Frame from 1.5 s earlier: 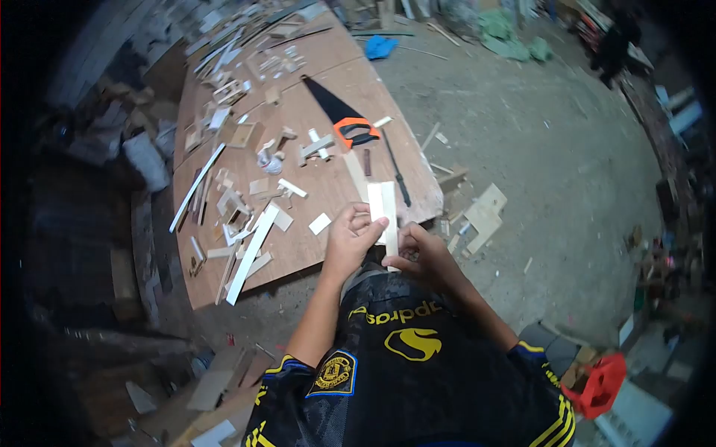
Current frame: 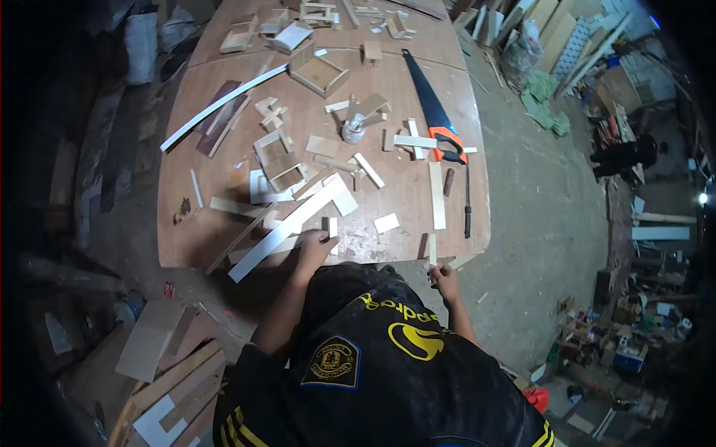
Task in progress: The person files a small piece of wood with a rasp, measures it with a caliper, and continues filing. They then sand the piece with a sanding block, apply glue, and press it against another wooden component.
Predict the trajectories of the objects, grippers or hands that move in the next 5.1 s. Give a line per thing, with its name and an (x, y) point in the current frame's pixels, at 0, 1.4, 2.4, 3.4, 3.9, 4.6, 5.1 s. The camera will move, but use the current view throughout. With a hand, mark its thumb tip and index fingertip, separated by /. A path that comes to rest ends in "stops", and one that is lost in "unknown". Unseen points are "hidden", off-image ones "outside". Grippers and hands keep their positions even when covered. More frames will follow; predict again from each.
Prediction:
longer pale wood strip: (433, 253) (477, 254) (488, 291) (461, 276) (465, 274) (476, 330) (485, 375)
short pale wood strip: (333, 235) (355, 227) stops
left hand: (338, 240)/(330, 244) (430, 252)/(430, 254) (489, 302)/(485, 289) (461, 286)/(453, 285) (465, 268)/(459, 278) (487, 322)/(474, 331) (494, 367)/(481, 372)
right hand: (432, 266)/(431, 272) (488, 257)/(487, 255) (493, 289)/(489, 286) (474, 274)/(468, 262) (479, 273)/(475, 264) (490, 336)/(496, 323) (494, 380)/(502, 369)

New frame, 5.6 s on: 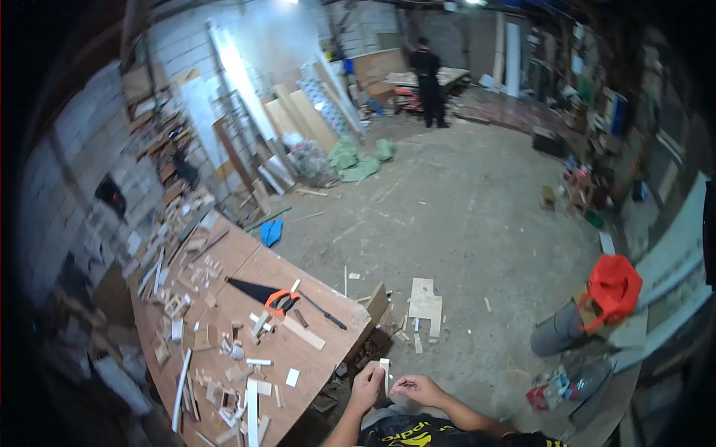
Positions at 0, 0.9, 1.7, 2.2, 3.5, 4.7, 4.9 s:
longer pale wood strip: (385, 375) (291, 356) (290, 353) (292, 363) (278, 322) (294, 427) (279, 442)
reddish-brown sanding block: (300, 318) (300, 318) (300, 318) (300, 318) (269, 320) (277, 420) (275, 417)
left hand: (380, 367)/(388, 368) (293, 361)/(297, 356) (277, 360)/(286, 359) (273, 369)/(289, 360) (275, 319)/(287, 321) (292, 432)/(299, 431) outside/(289, 446)
right hand: (396, 392)/(392, 387) (287, 356)/(282, 352) (285, 343)/(280, 346) (329, 320)/(323, 321) (279, 311)/(257, 307) (272, 425)/(262, 425) (270, 424)/(264, 427)

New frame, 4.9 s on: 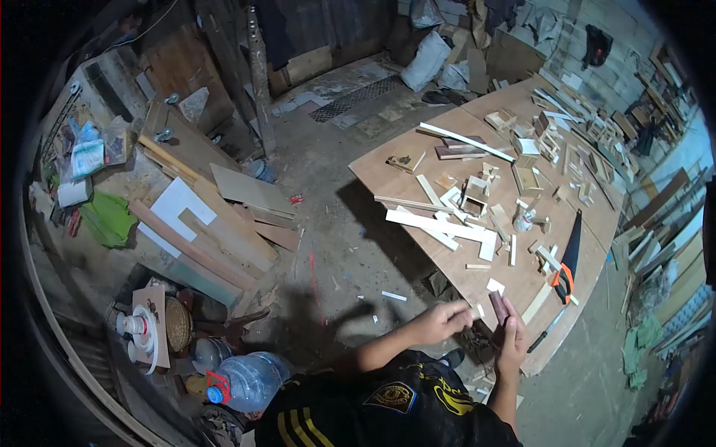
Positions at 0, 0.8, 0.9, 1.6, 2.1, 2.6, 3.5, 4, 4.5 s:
longer pale wood strip: (477, 313) (500, 334) (502, 300) (561, 330) (545, 328) stops
reddish-brown sanding block: (499, 307) (510, 340) (520, 348) (558, 355) (544, 316) stops
left hand: (472, 317)/(469, 322) (508, 333)/(499, 341) (510, 302)/(503, 315) (571, 331)/(566, 333) (557, 323)/(553, 325) (549, 317)/(544, 310) (489, 252)/(489, 254) (506, 267)/(505, 271) (510, 387)/(507, 387)
right hand: (508, 318)/(498, 301) (531, 348)/(523, 334) (546, 358)/(537, 344) (575, 364)/(570, 355) (554, 340)/(553, 334) (547, 345)/(542, 337) (529, 334)/(531, 328) (452, 399)/(448, 400) (465, 425)/(468, 418)

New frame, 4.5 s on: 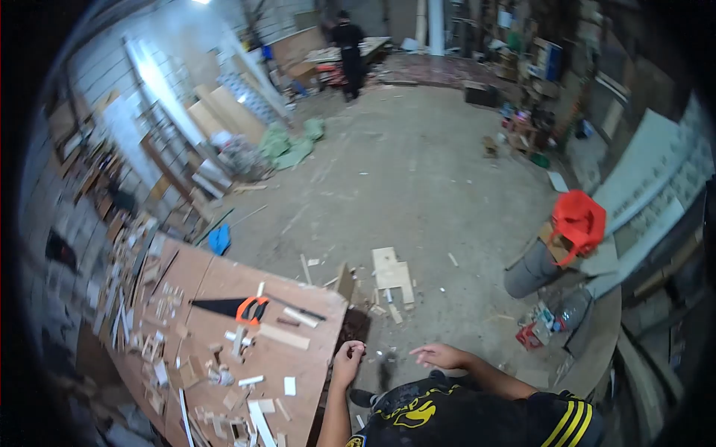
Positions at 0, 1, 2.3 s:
left hand: (360, 346)/(362, 345) (400, 262)/(399, 266) (345, 169)/(344, 171)
right hand: (420, 358)/(412, 354) (487, 262)/(480, 256) (371, 123)/(364, 123)

